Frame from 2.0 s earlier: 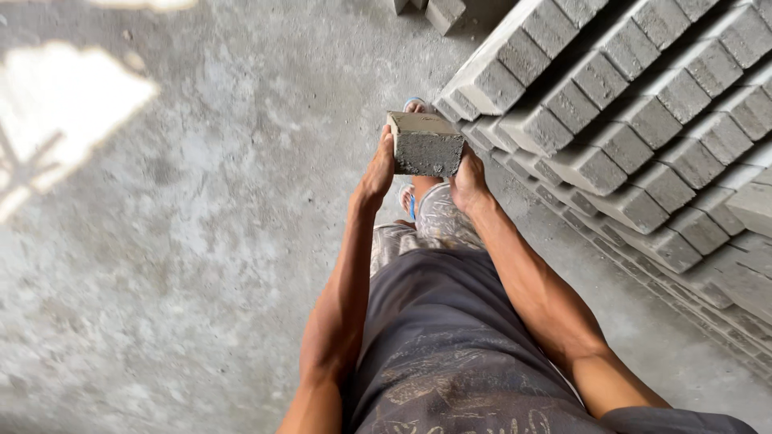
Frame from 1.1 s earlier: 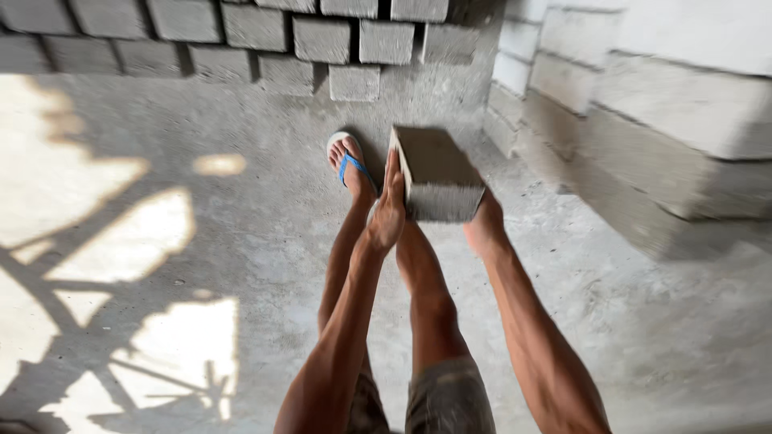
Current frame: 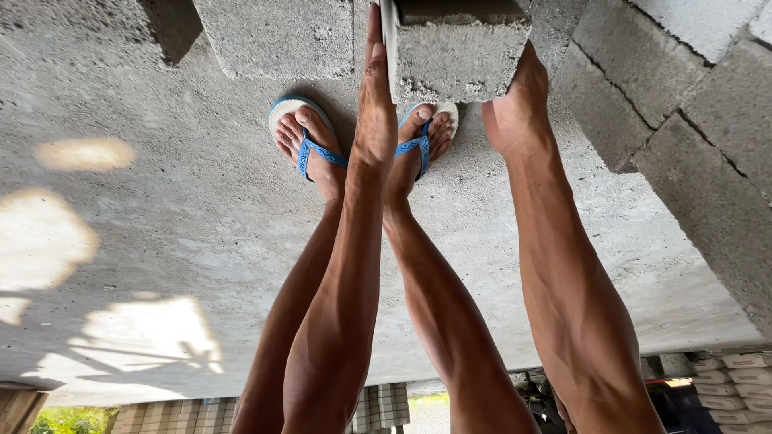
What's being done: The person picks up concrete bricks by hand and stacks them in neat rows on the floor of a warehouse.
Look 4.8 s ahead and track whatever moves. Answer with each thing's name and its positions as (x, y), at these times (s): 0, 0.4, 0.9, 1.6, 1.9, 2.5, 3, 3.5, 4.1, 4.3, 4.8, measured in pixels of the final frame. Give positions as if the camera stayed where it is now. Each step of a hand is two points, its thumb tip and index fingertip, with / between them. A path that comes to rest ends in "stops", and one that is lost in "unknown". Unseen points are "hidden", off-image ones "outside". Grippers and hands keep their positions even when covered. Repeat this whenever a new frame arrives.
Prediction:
gray concrete brick: (456, 51) (449, 43) (435, 24) stops
left hand: (376, 49)/(378, 5) (376, 59)/(371, 18) (375, 204)/(382, 154) unknown
right hand: (488, 83)/(496, 28) (482, 43)/(480, 14) (501, 173)/(474, 144) unknown

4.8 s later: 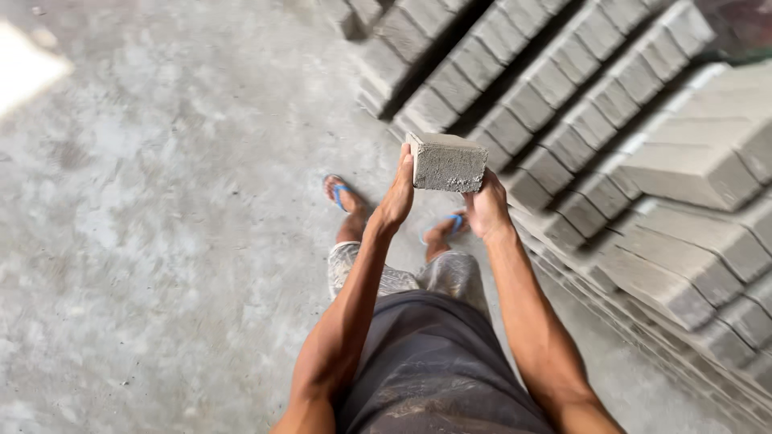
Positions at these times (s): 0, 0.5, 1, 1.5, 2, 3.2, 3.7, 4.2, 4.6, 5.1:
gray concrete brick: (448, 163) (164, 61) outside outside outside outside outside outside outside outside
left hand: (409, 156)/(406, 145) (132, 74)/(157, 70) outside outside outside outside outside outside outside outside
right hand: (461, 191)/(467, 168) (222, 47)/(211, 53) outside outside outside outside outside outside outside outside

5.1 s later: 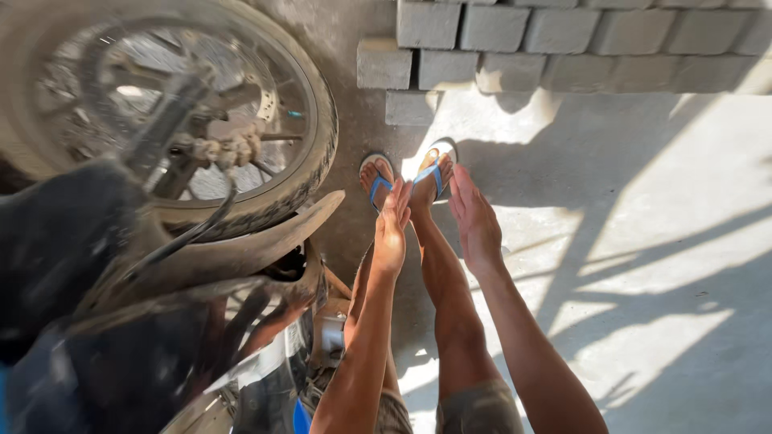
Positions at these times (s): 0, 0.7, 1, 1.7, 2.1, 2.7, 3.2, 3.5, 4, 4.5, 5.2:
left hand: (386, 195)/(398, 176) outside outside outside outside outside outside outside outside outside outside
right hand: (474, 186)/(461, 167) outside outside outside outside outside outside outside outside outside outside

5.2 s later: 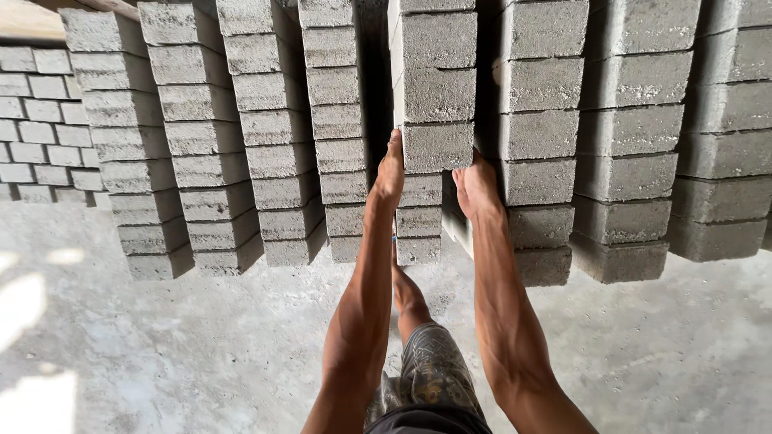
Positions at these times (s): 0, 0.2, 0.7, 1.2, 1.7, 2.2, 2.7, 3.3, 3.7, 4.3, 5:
gray concrete brick: (437, 146) (444, 144) (438, 168) (248, 296) outside outside outside outside outside outside outside
left hand: (396, 130)/(396, 131) (400, 130)/(399, 131) (387, 140)/(385, 138) (176, 324)/(196, 295) outside outside outside outside outside outside outside
right hand: (468, 164)/(465, 152) (480, 156)/(472, 146) (461, 175)/(454, 166) (256, 282)/(247, 283) outside outside outside outside outside outside outside

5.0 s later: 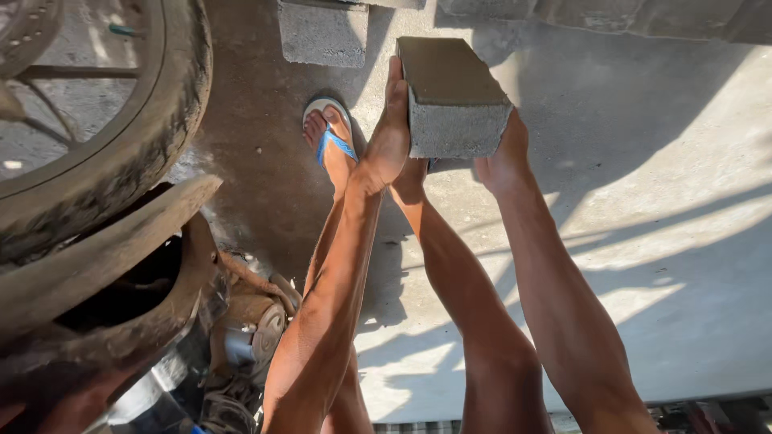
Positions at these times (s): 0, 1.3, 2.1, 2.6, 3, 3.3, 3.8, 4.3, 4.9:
gray concrete brick: (454, 102) (431, 70) (420, 58) (417, 55) (417, 55) (417, 55) hidden hidden hidden
left hand: (401, 83)/(394, 59) (336, 44)/(268, 20) (331, 59)/(260, 35) (344, 152)/(292, 126) outside/(556, 428) outside outside outside outside
right hand: (475, 123)/(487, 106) (438, 39)/(458, 91) (424, 15)/(434, 68) (455, 81)/(471, 107) outside/(696, 388) outside outside outside outside

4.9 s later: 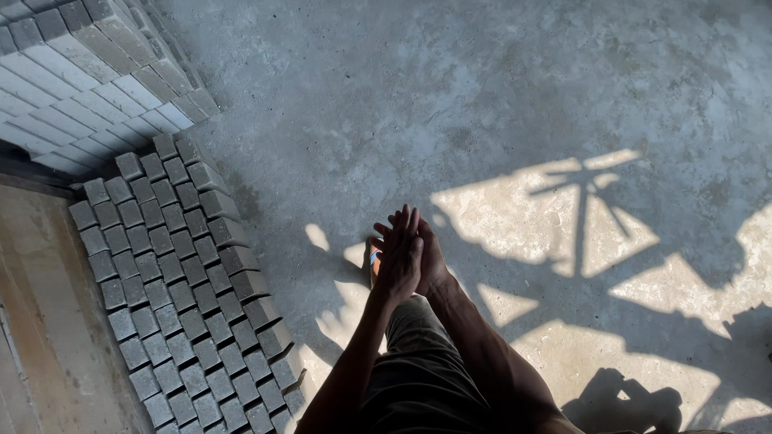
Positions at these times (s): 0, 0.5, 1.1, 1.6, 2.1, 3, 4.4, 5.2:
left hand: (395, 234)/(387, 206) (262, 20)/(282, 26) outside outside outside outside outside outside
right hand: (418, 225)/(388, 219) (335, 56)/(331, 43) outside outside outside outside outside outside

